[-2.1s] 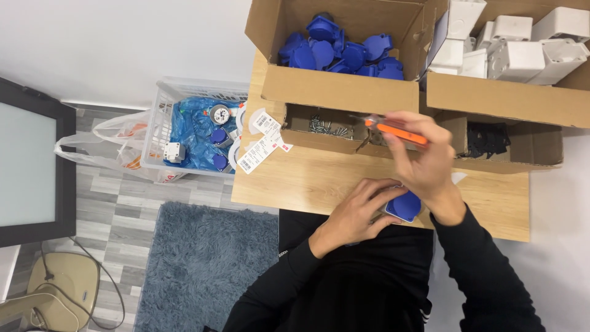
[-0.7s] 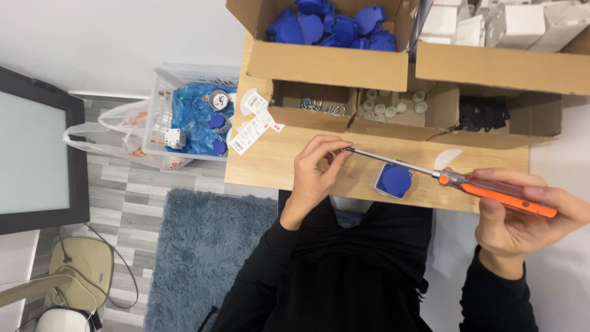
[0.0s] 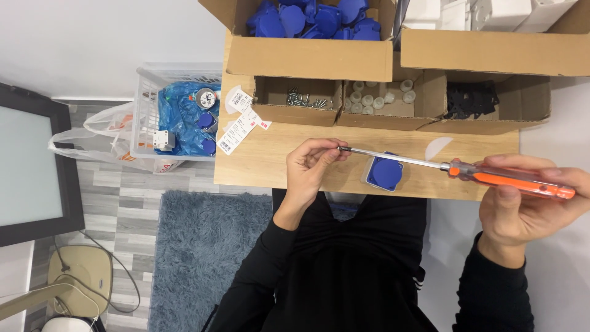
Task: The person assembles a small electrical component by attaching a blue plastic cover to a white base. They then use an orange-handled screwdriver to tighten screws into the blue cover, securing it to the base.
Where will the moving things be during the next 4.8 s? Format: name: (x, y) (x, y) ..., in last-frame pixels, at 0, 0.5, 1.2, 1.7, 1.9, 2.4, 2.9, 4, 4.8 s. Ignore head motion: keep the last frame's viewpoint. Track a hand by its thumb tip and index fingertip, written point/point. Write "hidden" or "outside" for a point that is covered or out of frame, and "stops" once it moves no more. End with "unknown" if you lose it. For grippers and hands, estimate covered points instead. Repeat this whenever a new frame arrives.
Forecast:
orange-handled screwdriver: (466, 171) (473, 169) (503, 184) (480, 179) (476, 181) (476, 182) (476, 180) (468, 185) (471, 187)
small silver screw: (338, 148) (345, 158) (401, 185) (403, 180) hidden hidden hidden hidden hidden
left hand: (338, 152)/(338, 147) (345, 162)/(344, 157) (369, 193)/(398, 166) (384, 196)/(396, 168) (386, 198)/(396, 168) stops
right hand: (508, 184)/(552, 177) (511, 180)/(568, 153) (545, 185)/(529, 161) (510, 193)/(570, 157) (490, 198)/(550, 156) (455, 193)/(547, 147) (464, 189)/(545, 149) (460, 198)/(530, 155) (443, 184)/(519, 151)

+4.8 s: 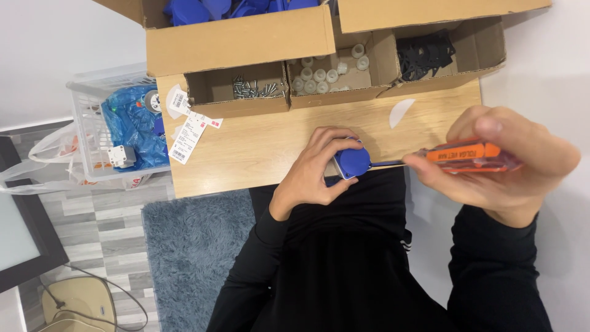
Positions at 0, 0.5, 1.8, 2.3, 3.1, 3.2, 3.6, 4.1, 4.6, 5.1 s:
orange-handled screwdriver: (433, 159) (432, 164) (426, 168) (425, 162) (430, 164) (427, 165) (422, 167) (423, 162) (445, 149) (381, 98)
left hand: (359, 180)/(361, 147) (358, 180)/(361, 148) (359, 180)/(361, 147) (359, 182)/(360, 148) (360, 181)/(361, 148) (360, 181)/(361, 148) (361, 181)/(362, 148) (363, 186)/(361, 147) (363, 183)/(358, 144) (361, 173)/(350, 134)
right hand: (407, 159)/(476, 113) (448, 191)/(439, 145) (392, 186)/(463, 157) (431, 182)/(464, 139) (443, 185)/(460, 140) (422, 179)/(451, 145) (403, 173)/(444, 143) (428, 192)/(459, 137) (429, 158)/(460, 130) (406, 108)/(471, 71)

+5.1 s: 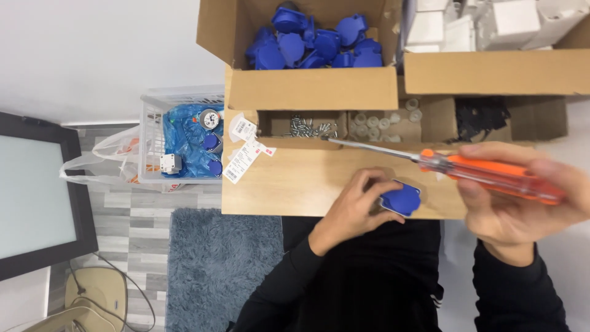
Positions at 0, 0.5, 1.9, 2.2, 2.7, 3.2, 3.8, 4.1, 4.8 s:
orange-handled screwdriver: (444, 164) (357, 121) (476, 212) (459, 240) (461, 235) (458, 216) (510, 208) (542, 216) (530, 190)
blue socket cover on white base: (400, 198) (400, 192) (402, 187) (402, 187) (402, 187) (402, 187) (402, 187) (402, 187) (399, 195)
small silver screw: hidden hidden (348, 180) (344, 217) (348, 218) (348, 200) (383, 218) (416, 231) (447, 200)
left hand: (403, 222)/(398, 183) (381, 190)/(392, 174) (335, 198)/(331, 179) (344, 219)/(346, 204) (346, 218)/(350, 213) (347, 202)/(350, 199) (382, 221)/(386, 217) (404, 211)/(415, 190) (412, 215)/(414, 179)
right hand: (466, 175)/(542, 159) (370, 140)/(391, 134) (511, 228)/(548, 223) (491, 251)/(526, 251) (492, 244)/(523, 240) (488, 223)/(516, 218) (546, 209)/(589, 185) outside/(585, 192) (547, 190)/outside

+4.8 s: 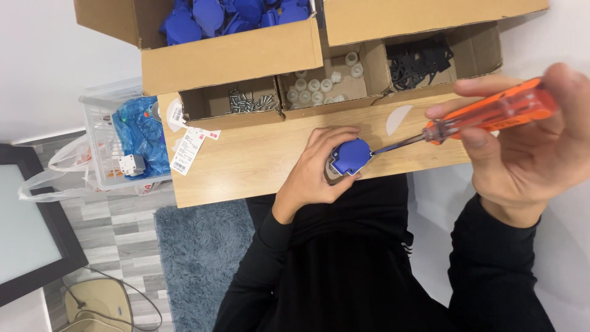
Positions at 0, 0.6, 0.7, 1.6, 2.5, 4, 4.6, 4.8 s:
orange-handled screwdriver: (448, 128) (425, 121) (424, 124) (423, 130) (423, 139) (414, 151) (426, 140) (419, 145)
right hand: (469, 126)/(559, 69) (398, 118)/(468, 63) (394, 112)/(469, 65) (400, 135)/(451, 85) (413, 152)/(456, 97) (400, 171)/(428, 114) (397, 142)/(439, 98) (382, 151)/(443, 96)

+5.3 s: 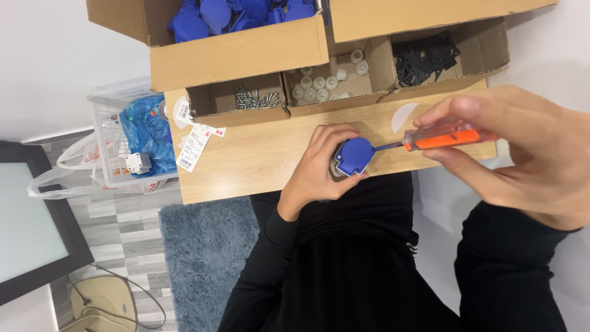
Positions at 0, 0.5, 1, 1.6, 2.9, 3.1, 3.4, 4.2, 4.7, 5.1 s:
orange-handled screwdriver: (422, 140) (420, 143) (421, 142) (416, 141) (382, 97) (306, 86) (283, 83) (407, 119) (435, 147) (438, 150)
small silver screw: hidden hidden hidden hidden hidden hidden hidden (281, 106) (305, 146) (308, 153)
left hand: (370, 177)/(359, 137) (369, 177)/(359, 137) (369, 177)/(358, 138) (369, 176)/(358, 138) (365, 178)/(357, 137) (362, 175)/(355, 136) (360, 174)/(348, 137) (350, 183)/(335, 139) (311, 150)/(307, 138) (309, 155)/(311, 147)
right hand: (433, 149)/(459, 99) (386, 145)/(444, 105) (425, 156)/(466, 104) (445, 152)/(463, 97) (421, 105)/(431, 76) (329, 95)/(343, 83) (301, 91)/(309, 78) (442, 126)/(479, 114) (473, 154)/(512, 141) (479, 156)/(516, 143)

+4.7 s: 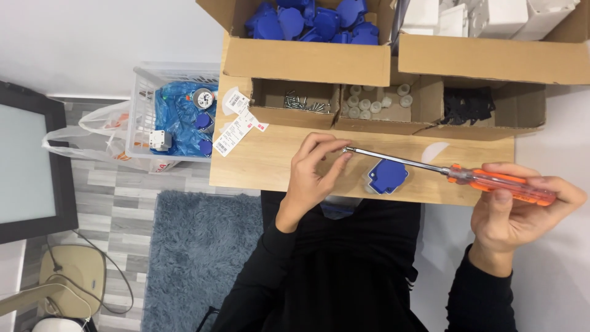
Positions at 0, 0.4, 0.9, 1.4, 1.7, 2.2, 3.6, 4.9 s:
orange-handled screwdriver: (465, 175) (465, 180) (466, 180) (466, 181) (476, 173) (507, 188) (471, 186) (462, 185)
small silver screw: (345, 149) (345, 156) (348, 160) (351, 167) (359, 172) (392, 193) hidden hidden
left hand: (349, 154)/(349, 142) (346, 158)/(350, 151) (343, 163)/(347, 155) (346, 170)/(349, 166) (353, 176)/(356, 175) (380, 196)/(402, 173) (391, 204)/(394, 179) (391, 204)/(394, 179)
right hand: (501, 187)/(538, 182) (504, 191)/(539, 187) (506, 189)/(539, 184) (505, 188)/(542, 182) (517, 175)/(551, 162) (568, 186)/(543, 172) (443, 171)/(531, 148) (490, 201)/(506, 170)

